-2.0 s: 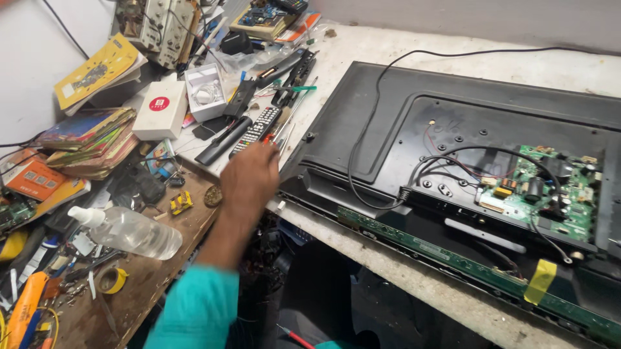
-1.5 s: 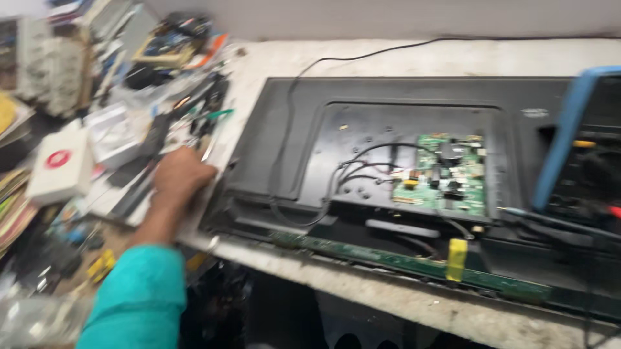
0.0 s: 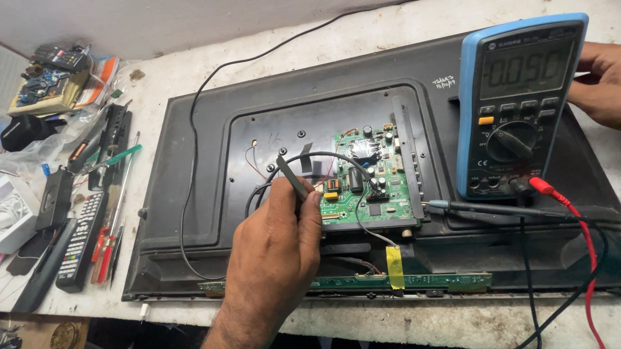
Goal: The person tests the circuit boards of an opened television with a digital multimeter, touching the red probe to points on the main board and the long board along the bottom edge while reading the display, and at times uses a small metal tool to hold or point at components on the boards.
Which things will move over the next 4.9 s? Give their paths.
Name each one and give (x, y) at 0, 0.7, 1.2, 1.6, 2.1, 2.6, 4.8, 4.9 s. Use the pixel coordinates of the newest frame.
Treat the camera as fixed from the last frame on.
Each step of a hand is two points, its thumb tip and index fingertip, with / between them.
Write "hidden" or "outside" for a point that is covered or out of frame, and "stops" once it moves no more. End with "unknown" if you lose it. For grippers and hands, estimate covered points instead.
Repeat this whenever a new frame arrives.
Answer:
metal tweezers: (293, 178) (293, 176) (295, 175) (299, 174) (309, 180) (308, 184) hidden hidden
left hand: (314, 199)/(303, 195) (315, 199)/(303, 197) (319, 199)/(308, 196) (322, 199)/(310, 198) (331, 206)/(318, 206) (329, 210)/(316, 212) outside outside
right hand: (525, 82)/(524, 78) (533, 84)/(530, 83) (540, 84)/(538, 86) (543, 86)/(542, 85) (553, 90)/(549, 91) (555, 91)/(548, 86) unknown

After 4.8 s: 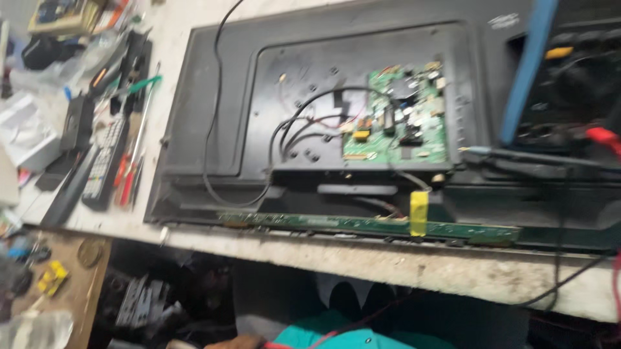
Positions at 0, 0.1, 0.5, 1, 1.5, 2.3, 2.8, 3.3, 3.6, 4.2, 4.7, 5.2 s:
metal tweezers: hidden hidden hidden (371, 165) (363, 163) (369, 158) (370, 147) (389, 129) (414, 135) (406, 141) (250, 175) (297, 201)
red multimeter probe: (276, 345) (272, 339) (241, 285) (380, 152) (381, 149) (387, 147) (388, 143) (381, 107) (416, 111) (413, 110) (412, 122) (394, 156)
left hand: outside/(272, 331) (267, 345)/(275, 326) (298, 290)/(306, 276) (381, 157)/(374, 156) (378, 156)/(366, 155) (385, 153)/(372, 150) (385, 143)/(372, 144) (403, 130)/(392, 115) (405, 137)/(416, 111) (397, 150)/(409, 111) (300, 169)/(308, 154) (332, 185)/(327, 169)

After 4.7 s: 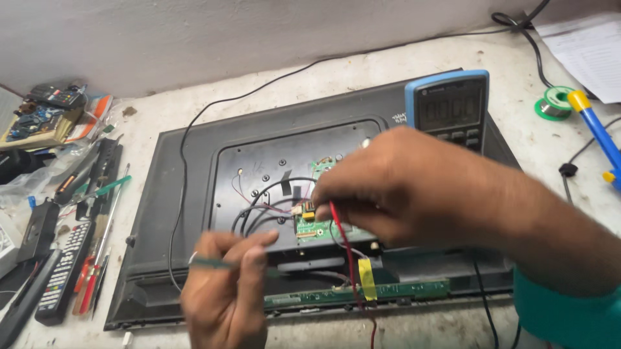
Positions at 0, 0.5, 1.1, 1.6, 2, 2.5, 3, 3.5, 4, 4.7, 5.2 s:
metal tweezers: (217, 263) (263, 279) (267, 271) (272, 272) (274, 277) (258, 279) (256, 276) (262, 273) (264, 273) (259, 274) (266, 273)
red multimeter probe: (335, 207) (329, 233) (328, 231) (329, 231) (330, 229) (325, 231) (328, 231) (331, 227) stops
left hand: (261, 250)/(267, 236) (293, 258)/(287, 245) (298, 250)/(290, 242) (302, 248)/(295, 241) (305, 250)/(298, 242) (289, 253)/(280, 243) (283, 254)/(277, 247) (287, 252)/(279, 244) (288, 252)/(282, 246) (284, 255)/(276, 247) (290, 253)/(282, 246)
right hand: (344, 224)/(328, 213) (346, 238)/(336, 222) (352, 227)/(342, 219) (347, 226)/(343, 219) (351, 228)/(352, 221) (333, 222)/(340, 224) (343, 225)/(345, 224) (341, 225)/(342, 219) (344, 223)/(339, 217) (345, 225)/(348, 220) (346, 226)/(348, 222)

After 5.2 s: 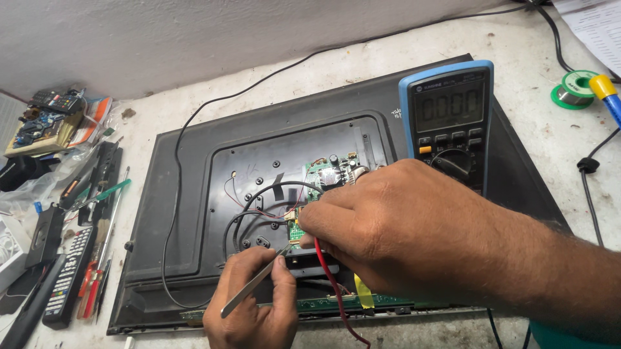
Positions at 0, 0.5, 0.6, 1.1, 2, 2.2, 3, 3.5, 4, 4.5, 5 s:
metal tweezers: (254, 281) (249, 286) (244, 291) (265, 284) (269, 284) (271, 284) (249, 289) (241, 286) (240, 285) (238, 285) (247, 283)
left hand: (279, 260)/(271, 253) (281, 261)/(272, 254) (279, 261)/(270, 254) (294, 260)/(287, 252) (298, 258)/(290, 250) (299, 257)/(290, 250) (282, 261)/(269, 249) (272, 259)/(261, 251) (270, 260)/(261, 250) (268, 258)/(258, 250) (276, 260)/(268, 254)
right hand: (329, 238)/(330, 234) (327, 240)/(326, 235) (329, 240)/(327, 234) (331, 235)/(330, 233) (332, 236)/(332, 236) (331, 237)/(334, 236) (320, 232)/(327, 234) (325, 234)/(322, 228) (325, 236)/(321, 225) (328, 232)/(330, 220) (330, 230)/(326, 220)

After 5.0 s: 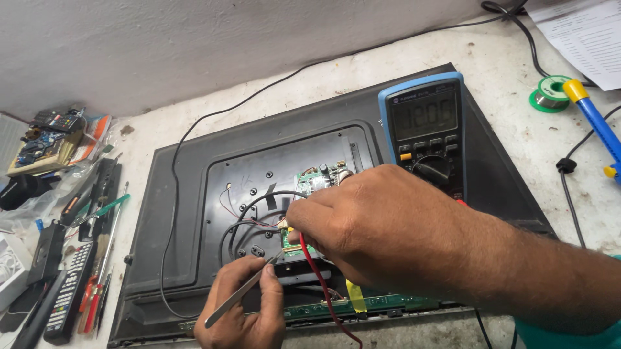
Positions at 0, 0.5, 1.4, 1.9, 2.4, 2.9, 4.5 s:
metal tweezers: (241, 291) (245, 289) (38, 325) (74, 320) (88, 287) (64, 243) (101, 243)
red multimeter probe: (300, 236) (299, 236) (333, 214) (328, 216) (312, 230) (324, 219) (294, 232)
left hand: (268, 267)/(261, 262) (273, 270)/(265, 264) (46, 346)/(34, 348) (79, 334)/(68, 324) (93, 301)/(83, 301) (78, 232)/(72, 239) (315, 235)/(310, 223)
right hand: (315, 235)/(311, 226) (314, 238)/(310, 228) (333, 220)/(321, 206) (334, 222)/(323, 209) (327, 237)/(310, 223) (323, 237)/(316, 216) outside

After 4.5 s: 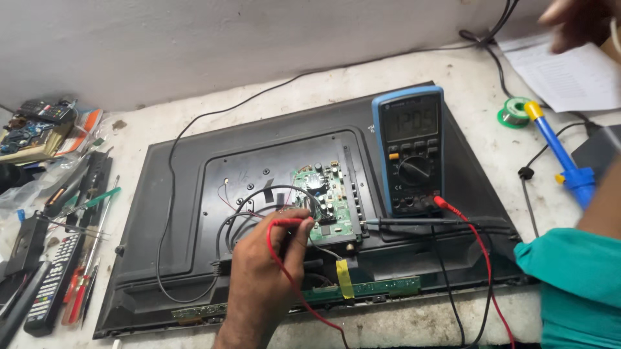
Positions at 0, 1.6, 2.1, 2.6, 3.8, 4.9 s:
red multimeter probe: (291, 222) outside outside outside outside outside
left hand: (310, 225)/(305, 215) (338, 343)/(327, 342) (342, 333)/(331, 338) (341, 332)/(331, 336) (345, 331)/(335, 336) (355, 327)/(349, 338)

